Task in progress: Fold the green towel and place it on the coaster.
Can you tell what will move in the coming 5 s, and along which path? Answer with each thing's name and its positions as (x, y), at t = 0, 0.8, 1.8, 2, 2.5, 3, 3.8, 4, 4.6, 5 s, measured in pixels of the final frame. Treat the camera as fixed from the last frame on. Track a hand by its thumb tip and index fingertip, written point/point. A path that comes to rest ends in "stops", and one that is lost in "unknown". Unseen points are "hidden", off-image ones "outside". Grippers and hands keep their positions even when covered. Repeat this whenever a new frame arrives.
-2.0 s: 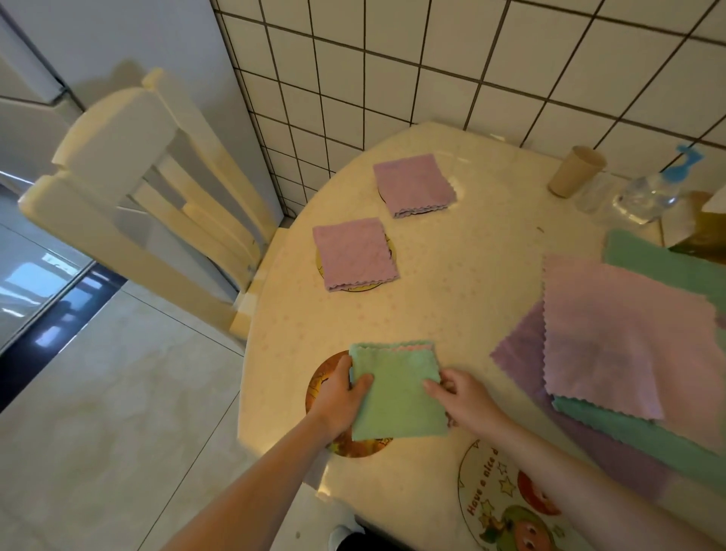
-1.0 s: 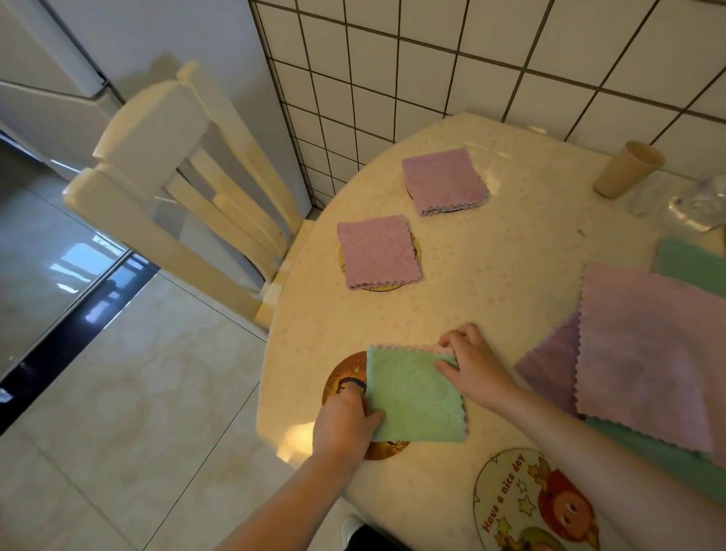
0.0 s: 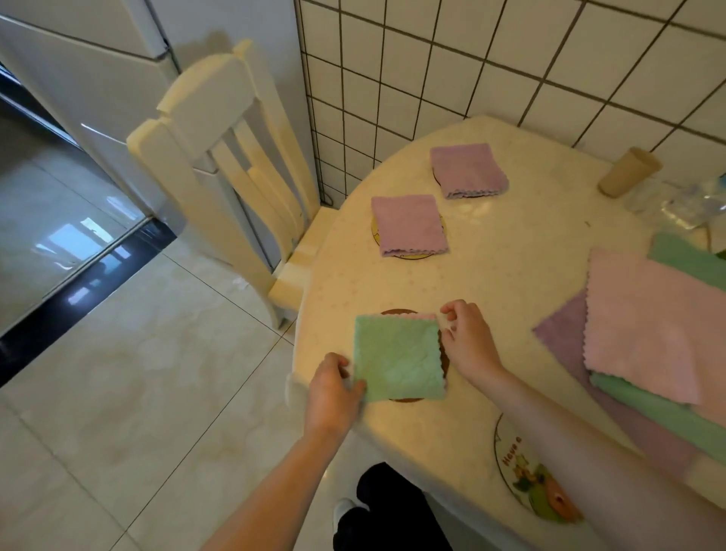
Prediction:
green towel with pink reverse: (658, 327) (658, 327) (691, 305) (664, 298) (556, 424) (558, 449) (535, 430) (535, 432) (539, 422) (545, 420)
left hand: (361, 379)/(349, 364) (544, 421)/(540, 401) (631, 334)/(634, 320) (632, 311)/(634, 290) (512, 504)/(524, 493) (494, 456)/(494, 467) (486, 367)/(477, 367) (484, 371)/(471, 370) (560, 504)/(554, 469) (561, 502)/(528, 450)
right hand: (446, 327)/(444, 311) (654, 428)/(649, 416) outside outside (699, 550)/(684, 541) (704, 522)/(691, 510) (647, 418)/(655, 419) (646, 418)/(659, 418) outside/(629, 496) (673, 524)/(644, 494)

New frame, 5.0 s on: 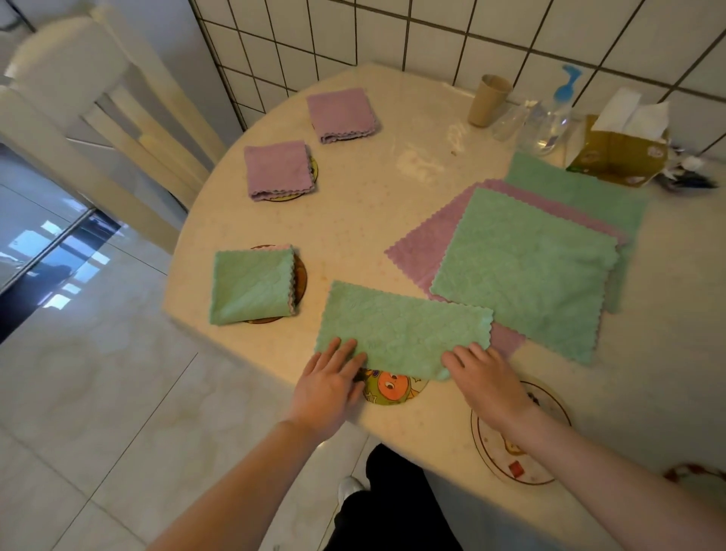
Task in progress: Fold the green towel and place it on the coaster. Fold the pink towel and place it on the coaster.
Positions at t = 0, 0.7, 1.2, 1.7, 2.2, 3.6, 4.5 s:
green towel with pink reverse: (403, 331) (385, 395) (370, 353) (370, 352) (370, 354) (397, 357) (387, 355)
pink towel with green reverse: (528, 270) (528, 270) (528, 270) (528, 270) (528, 270) (528, 270) (543, 257)
left hand: (369, 380)/(365, 349) (373, 454)/(383, 429) (344, 360)/(354, 371) (332, 339)/(326, 356) (328, 326)/(316, 330) (399, 359)/(405, 340) (540, 330)/(543, 307)
right hand: (480, 393)/(455, 371) (475, 426)/(411, 410) (402, 347)/(400, 353) (404, 338)/(414, 347) (388, 348)/(410, 340) (514, 385)/(517, 376) (606, 326)/(614, 327)

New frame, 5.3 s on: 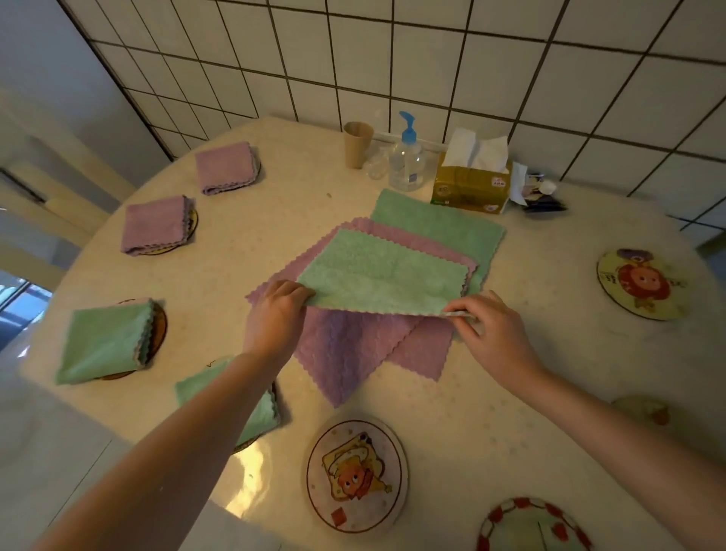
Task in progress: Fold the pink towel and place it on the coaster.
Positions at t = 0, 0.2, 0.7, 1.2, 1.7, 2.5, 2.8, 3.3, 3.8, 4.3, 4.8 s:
pink towel with green reverse: (383, 276) (392, 322) (379, 462) (386, 475) (390, 447) (392, 441) (394, 445) (387, 443) (391, 437) (404, 483) (402, 509)
left hand: (300, 308)/(309, 297) (295, 362)/(303, 352) (277, 540)/(289, 528) (293, 466)/(284, 480) (319, 390)/(317, 404) (316, 376)/(314, 377) (339, 454)/(353, 424) (320, 517)/(334, 466) (337, 508)/(333, 455) outside/(436, 542) outside
right hand: (454, 319)/(449, 313) (464, 388)/(458, 382) outside (478, 528)/(473, 537) (481, 432)/(482, 451) (482, 416)/(486, 421) (477, 461)/(479, 440) outside/(436, 510) (467, 538)/(433, 499) outside (486, 523)/(438, 516)

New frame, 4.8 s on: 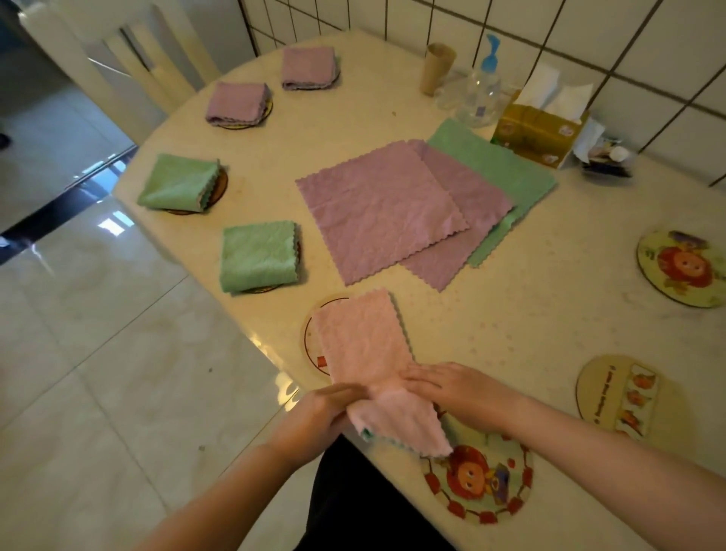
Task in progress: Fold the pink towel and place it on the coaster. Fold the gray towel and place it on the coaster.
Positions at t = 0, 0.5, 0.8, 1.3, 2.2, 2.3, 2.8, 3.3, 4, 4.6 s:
pink towel with green reverse: (377, 369) (364, 340) (361, 336) (361, 336) (343, 331) stops
gray towel with purple reverse: (381, 209) (381, 209) (381, 209) (381, 209) (381, 209) (381, 209) (381, 209) (380, 208) (381, 180) (438, 165)
left hand: (362, 410)/(375, 394) (337, 345)/(341, 363) (331, 333)/(333, 353) (329, 307)/(312, 299) (316, 301)/(311, 290) (311, 301)/(305, 294) (315, 280)/(325, 268) (318, 240)/(338, 228) (333, 193)/(344, 202) (376, 161)/(381, 156)
right hand: (443, 401)/(404, 382) (396, 330)/(412, 341) (396, 325)/(409, 337) (380, 322)/(402, 314) (375, 330)/(385, 331) (374, 332)/(382, 329) (385, 281)/(385, 278) (341, 293)/(350, 280) (371, 195)/(376, 196) (526, 179)/(511, 162)

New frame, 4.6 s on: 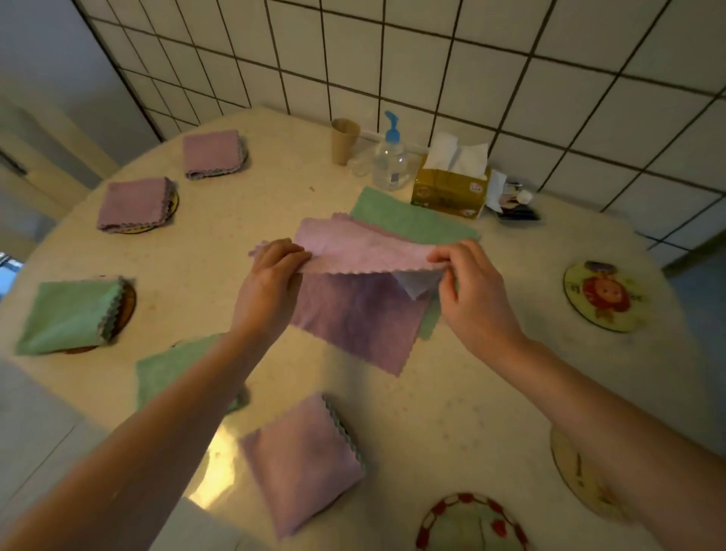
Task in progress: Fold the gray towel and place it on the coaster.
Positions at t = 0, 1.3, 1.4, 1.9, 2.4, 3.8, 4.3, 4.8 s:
gray towel with purple reverse: (365, 250) (471, 446) (468, 440) (458, 435) (450, 428) (494, 471) (490, 501) (456, 448)
left hand: (300, 269)/(304, 259) (418, 439)/(422, 428) (414, 420)/(412, 415) (388, 409)/(385, 400) (472, 520)/(465, 471) outside outside (461, 495)/(467, 509)
right hand: (454, 272)/(436, 259) (554, 407)/(553, 409) (544, 398)/(547, 402) (521, 375)/(535, 385) (574, 513)/(528, 482) outside (597, 541)/(542, 526) (526, 469)/(537, 483)

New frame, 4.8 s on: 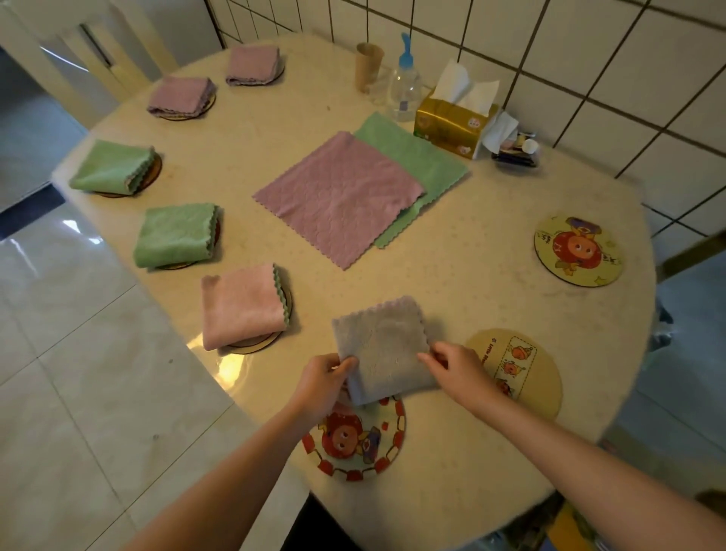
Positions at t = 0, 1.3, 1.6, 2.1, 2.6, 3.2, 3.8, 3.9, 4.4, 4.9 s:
gray towel with purple reverse: (383, 349) (387, 374) (367, 416) (357, 422) (365, 414) stops
gray towel with purple reverse: (339, 197) (339, 197) (339, 197) (339, 197) (339, 197) (339, 197) (339, 182) (337, 177) (342, 167) (405, 204)
left hand: (354, 358)/(358, 372) (355, 353)/(354, 351) (322, 409)/(318, 393) (291, 406)/(290, 395) (291, 326)/(302, 319) (300, 248)/(319, 227) (315, 240)/(319, 223) (313, 233)/(319, 217) (278, 175)/(288, 167) (316, 215)/(333, 204)
right hand: (418, 355)/(425, 370) (408, 361)/(419, 368) (389, 402)/(400, 403) (391, 412)/(397, 410) (394, 336)/(388, 337) (332, 259)/(341, 252) (333, 210)/(342, 214) (331, 190)/(338, 196) (363, 174)/(355, 169) (469, 208)/(463, 202)

